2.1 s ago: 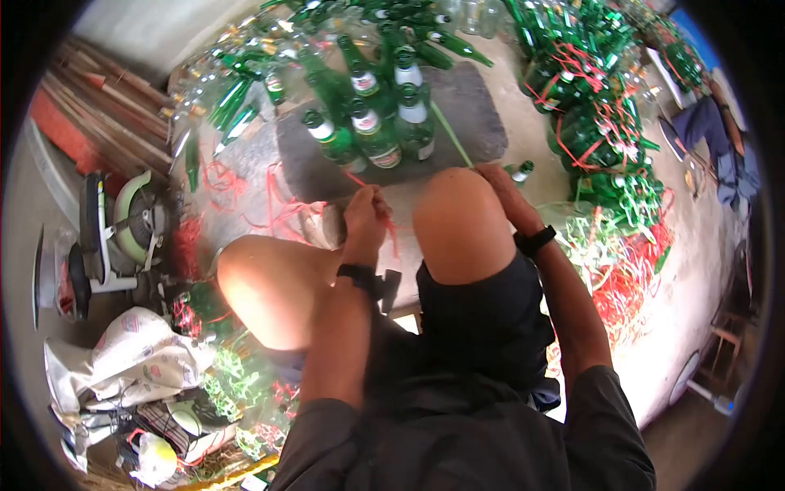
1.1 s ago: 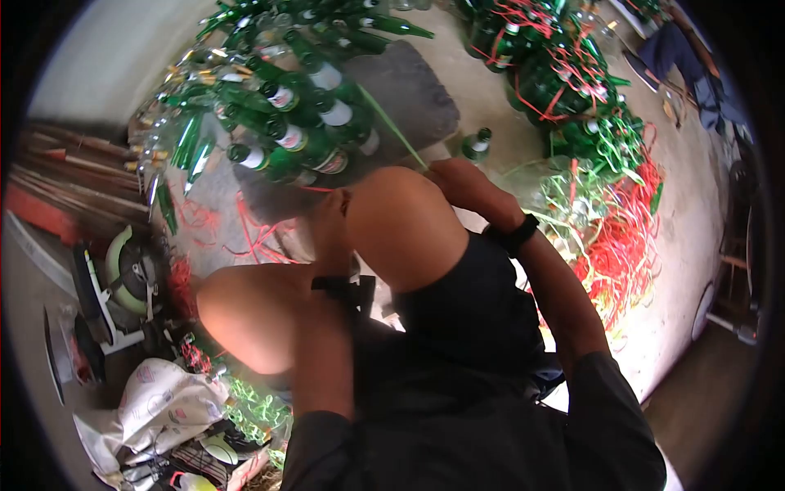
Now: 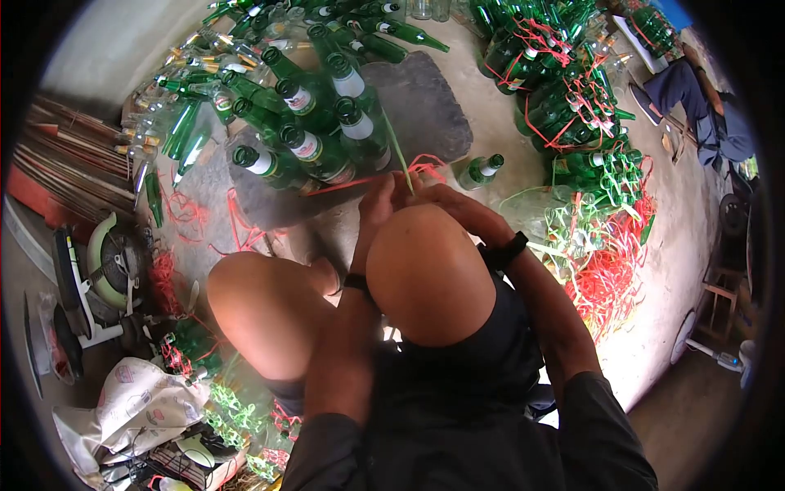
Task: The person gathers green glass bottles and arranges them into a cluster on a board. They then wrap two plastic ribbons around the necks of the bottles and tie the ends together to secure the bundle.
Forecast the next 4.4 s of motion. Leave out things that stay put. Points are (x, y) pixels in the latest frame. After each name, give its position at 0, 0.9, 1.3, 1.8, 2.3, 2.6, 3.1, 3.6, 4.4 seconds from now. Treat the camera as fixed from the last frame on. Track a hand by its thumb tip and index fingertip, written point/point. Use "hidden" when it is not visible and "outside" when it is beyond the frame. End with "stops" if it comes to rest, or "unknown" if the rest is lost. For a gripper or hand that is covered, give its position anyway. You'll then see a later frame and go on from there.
light green plastic ribbon: (404, 166) (395, 158) (395, 157) (396, 158) (397, 162) (397, 158) (412, 208) (420, 207) (413, 211)
left hand: (389, 174)/(403, 176) (394, 168)/(402, 171) (394, 167)/(400, 175) (396, 170)/(402, 174) (396, 170)/(396, 166) (401, 168)/(401, 164) stops
right hand: (418, 212)/(419, 211) (415, 163)/(406, 177) (420, 163)/(410, 174) (417, 158)/(408, 170) (420, 157)/(410, 168) (412, 152)/(407, 167) (409, 149)/(404, 160) (405, 160)/(400, 169) (412, 170)/(402, 174)

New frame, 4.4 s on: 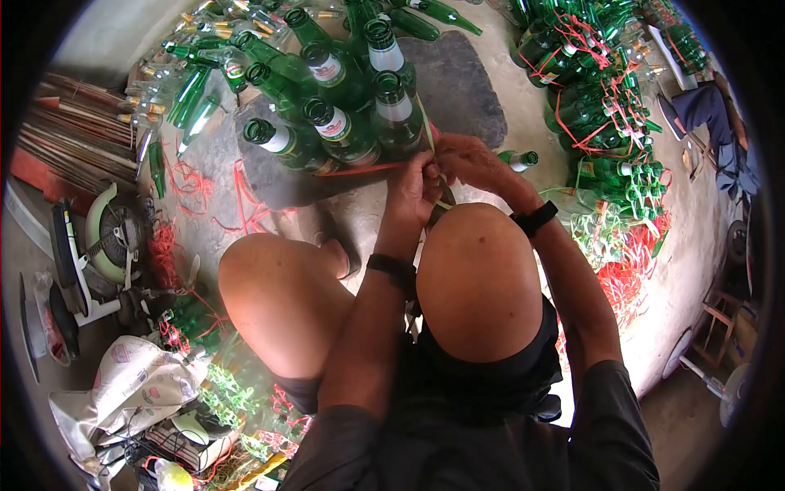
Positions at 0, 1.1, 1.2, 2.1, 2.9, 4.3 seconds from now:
left hand: (431, 150)/(428, 159) (417, 152)/(406, 156) (418, 152)/(407, 158) (417, 148)/(410, 154) (415, 151)/(410, 152) (423, 155)/(433, 173)
right hand: (442, 158)/(431, 162) (443, 135)/(444, 137) (447, 139)/(450, 142) (431, 151)/(428, 140) (431, 139)/(428, 137) (442, 182)/(444, 190)

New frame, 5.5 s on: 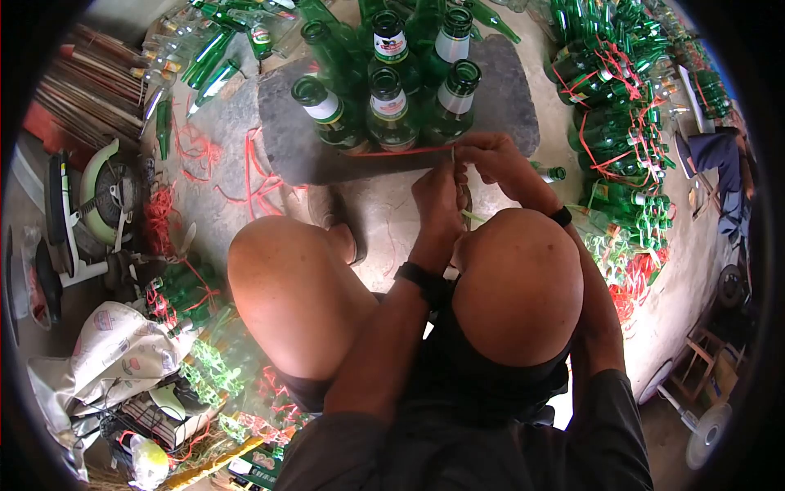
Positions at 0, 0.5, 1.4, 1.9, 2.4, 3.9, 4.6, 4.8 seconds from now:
red plastic ribbon: (417, 151) (419, 151) (420, 152) (438, 145) (443, 145) (449, 145) (439, 146) (439, 147)
left hand: (453, 152)/(458, 164) (454, 152)/(454, 159) (451, 159)/(453, 155) (457, 158)/(456, 148) (458, 156)/(459, 147) (459, 151)/(460, 151) (451, 150)/(454, 156) (451, 152)/(452, 154)

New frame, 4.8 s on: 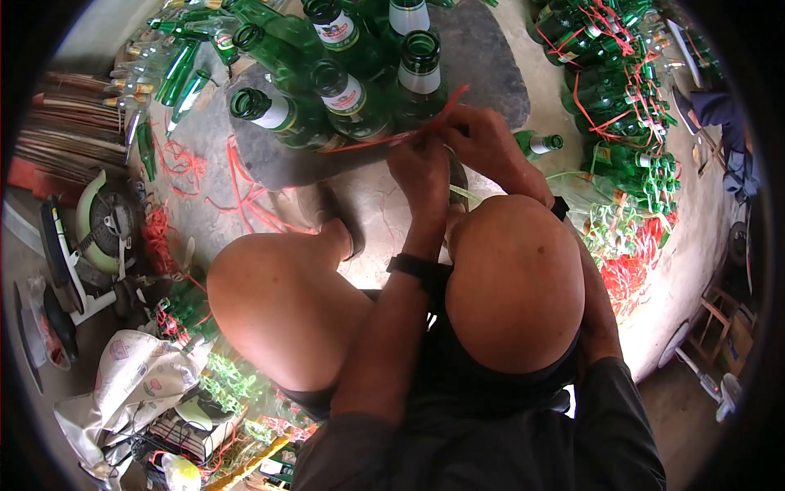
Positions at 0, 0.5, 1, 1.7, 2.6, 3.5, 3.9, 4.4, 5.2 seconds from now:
light green plastic ribbon: (460, 191) (458, 185) (455, 186) (452, 192) (446, 199) (445, 172) stops
left hand: (431, 134)/(434, 134) (436, 131)/(438, 128) (438, 129)/(430, 120) (440, 132)/(433, 123) (434, 135)/(436, 141) (426, 145)/(425, 139) (370, 157)/(362, 137) (327, 167)/(322, 128) (325, 99)/(300, 55)
right hand: (449, 130)/(442, 126) (455, 131)/(448, 139) (451, 131)/(445, 144) (448, 127)/(444, 141) (447, 115)/(447, 133) (478, 111)/(473, 119) (557, 24)/(541, 25) unknown

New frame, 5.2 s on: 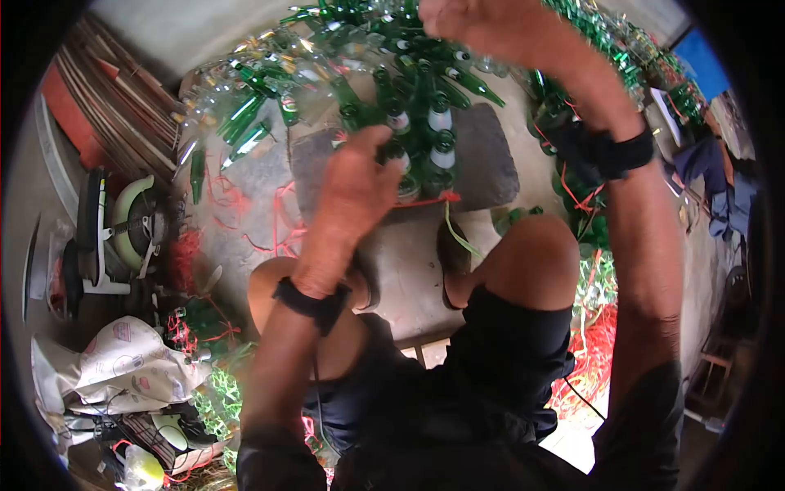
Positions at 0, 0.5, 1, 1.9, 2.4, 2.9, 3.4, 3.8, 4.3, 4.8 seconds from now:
left hand: (393, 159)/(383, 131) (409, 162)/(398, 142) (415, 163)/(401, 149) (415, 172)/(407, 158) stops
right hand: (439, 25)/(431, 23) (383, 80)/(382, 63) (382, 86)/(382, 69) (382, 80)/(382, 66) (387, 80)/(380, 66) (383, 80)/(377, 60) (383, 79)/(376, 57) (388, 73)/(391, 59) (395, 118)/(406, 104) (397, 127)/(409, 118)

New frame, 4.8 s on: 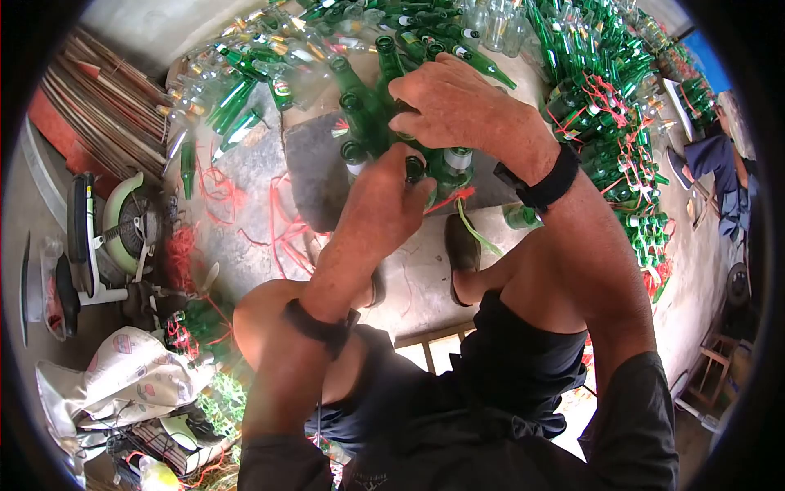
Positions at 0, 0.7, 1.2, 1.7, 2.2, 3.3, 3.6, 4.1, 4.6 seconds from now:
green glass bottle with white label: (520, 216) (520, 216) (520, 216) (520, 216) (520, 216) (624, 84) outside (416, 41) (396, 46)
left hand: (428, 183)/(420, 161) (433, 180)/(411, 152) (434, 175)/(403, 137) (439, 169)/(423, 107) (436, 166)/(417, 106) (431, 171)/(408, 111) stops
right hand: (409, 122)/(423, 110) (404, 130)/(421, 117) (388, 113)/(415, 106) (518, 51)/(537, 62) (554, 203)/(565, 191) (706, 88)/(701, 88) unknown

